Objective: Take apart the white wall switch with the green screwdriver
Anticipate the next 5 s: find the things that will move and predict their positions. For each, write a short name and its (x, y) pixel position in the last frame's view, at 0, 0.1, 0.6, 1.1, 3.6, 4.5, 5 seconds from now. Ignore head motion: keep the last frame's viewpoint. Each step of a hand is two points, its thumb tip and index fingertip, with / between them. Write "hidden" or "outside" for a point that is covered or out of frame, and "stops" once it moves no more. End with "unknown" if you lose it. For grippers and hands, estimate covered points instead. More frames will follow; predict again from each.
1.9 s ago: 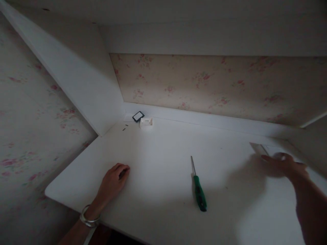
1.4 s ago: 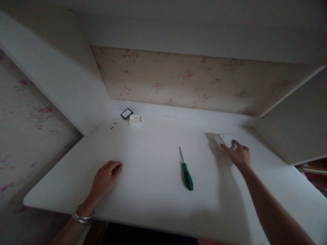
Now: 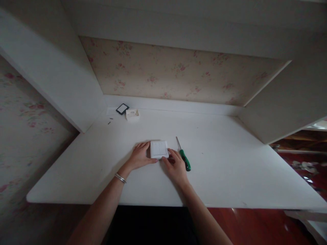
white square cover frame: (159, 148) (158, 148) (159, 148) (159, 148) (138, 118) (144, 115) (142, 116)
left hand: (156, 161)/(154, 142) (155, 160)/(152, 140) (156, 159)/(153, 139) (156, 157)/(153, 139) (135, 124)/(136, 118) (143, 123)/(144, 120) (164, 154)/(162, 140)
right hand: (165, 158)/(167, 148) (164, 158)/(166, 148) (165, 158)/(167, 149) (165, 157)/(167, 148) (168, 154)/(166, 149) (169, 154)/(167, 150) (180, 163)/(184, 155)

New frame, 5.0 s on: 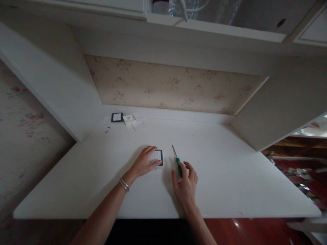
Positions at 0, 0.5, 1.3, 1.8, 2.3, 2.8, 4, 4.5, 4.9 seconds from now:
green-handled screwdriver: (179, 164) (188, 163) (174, 154) (182, 158) (181, 160) (182, 159) (185, 162) (173, 160) (171, 157)
white switch rocker: (158, 156) (156, 160) (156, 161) (156, 161) (157, 161) (157, 161) (144, 148) (138, 138) (138, 138)
left hand: (160, 162)/(158, 149) (159, 169)/(158, 154) (160, 170)/(158, 155) (160, 171)/(159, 156) (160, 171)/(159, 156) (161, 171)/(159, 156) (148, 152)/(145, 142) (138, 143)/(137, 134) (148, 164)/(149, 149)
right hand: (175, 171)/(179, 163) (194, 164)/(198, 160) (172, 149)/(179, 150) (188, 150)/(191, 154) (185, 154)/(189, 158) (188, 159)/(187, 156) (193, 160)/(192, 161) (177, 158)/(178, 158) (175, 153)/(177, 155)

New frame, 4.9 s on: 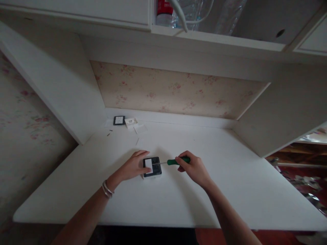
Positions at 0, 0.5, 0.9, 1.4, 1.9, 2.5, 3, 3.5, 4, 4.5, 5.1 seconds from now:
green-handled screwdriver: (173, 162) (175, 163) (176, 164) (176, 164) (178, 165) (185, 170) stops
white square cover frame: (141, 128) (141, 128) (141, 128) (141, 128) (141, 128) (141, 128) (143, 125) (146, 124) (144, 125) (146, 124) (147, 125)
white switch rocker: (149, 165) (152, 165) (151, 165) (151, 165) (150, 164) (145, 146) (146, 136) (147, 132) hidden hidden hidden
left hand: (149, 169)/(150, 154) (151, 173)/(154, 157) (153, 174)/(155, 159) (153, 175)/(155, 160) (153, 172)/(153, 159) (147, 150)/(145, 141) (148, 140)/(146, 132) (149, 136)/(147, 131) (150, 138)/(147, 132) (149, 138)/(146, 132) (146, 137)/(141, 135)
right hand: (177, 159)/(179, 160) (179, 158)/(180, 162) (181, 158)/(183, 163) (183, 158)/(184, 163) (185, 159)/(186, 164) (194, 169)/(193, 172) (193, 169)/(192, 171) stops

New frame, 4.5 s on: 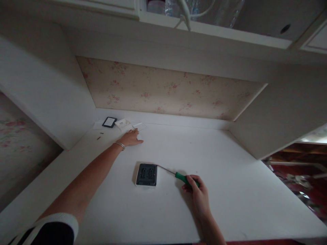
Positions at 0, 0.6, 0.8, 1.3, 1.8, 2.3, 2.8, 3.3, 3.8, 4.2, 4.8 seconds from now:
green-handled screwdriver: (180, 176) (180, 176) (179, 176) (180, 176) (179, 176) (180, 176) (180, 177) (193, 183) (146, 168) (134, 166) (133, 169)
left hand: (142, 142)/(139, 134) (139, 141)/(134, 137) (141, 139)/(136, 134) (145, 139)/(141, 134) (144, 140)/(139, 135) (139, 139)/(141, 138) (132, 137)/(137, 134) (139, 178)/(139, 160) (142, 190)/(142, 166) stops
right hand: (188, 176)/(187, 178) (188, 176)/(187, 178) (188, 176)/(187, 178) (188, 176)/(187, 177) (188, 176)/(188, 178) (188, 176)/(187, 178) (189, 178)/(189, 178) (204, 174)/(203, 172) (153, 149)/(150, 159) (135, 151)/(134, 160) (132, 154)/(131, 163)

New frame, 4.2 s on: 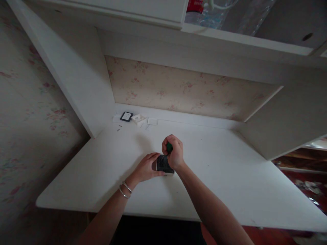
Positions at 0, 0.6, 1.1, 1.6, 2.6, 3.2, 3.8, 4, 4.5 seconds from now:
green-handled screwdriver: (168, 149) (166, 151) (161, 146) (164, 149) (165, 148) (164, 151) stops
right hand: (168, 137)/(166, 145) (165, 139)/(164, 147) (155, 139)/(162, 138) (162, 150)/(162, 146) (161, 149)/(159, 143) (163, 145)/(158, 145) (158, 147)/(160, 143) (162, 155)/(153, 147) (156, 144)/(160, 145)

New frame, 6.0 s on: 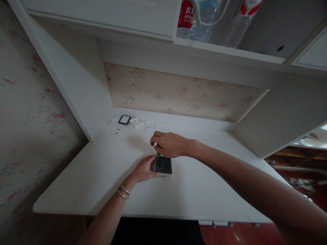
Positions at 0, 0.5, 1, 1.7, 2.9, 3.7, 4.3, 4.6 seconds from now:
green-handled screwdriver: (159, 151) (159, 150) (160, 151) (160, 151) (161, 148) (179, 151) stops
right hand: (156, 148)/(153, 146) (157, 154)/(152, 147) (155, 147)/(156, 147) (155, 148)/(156, 146) (162, 151)/(155, 146) (180, 151)/(178, 149) stops

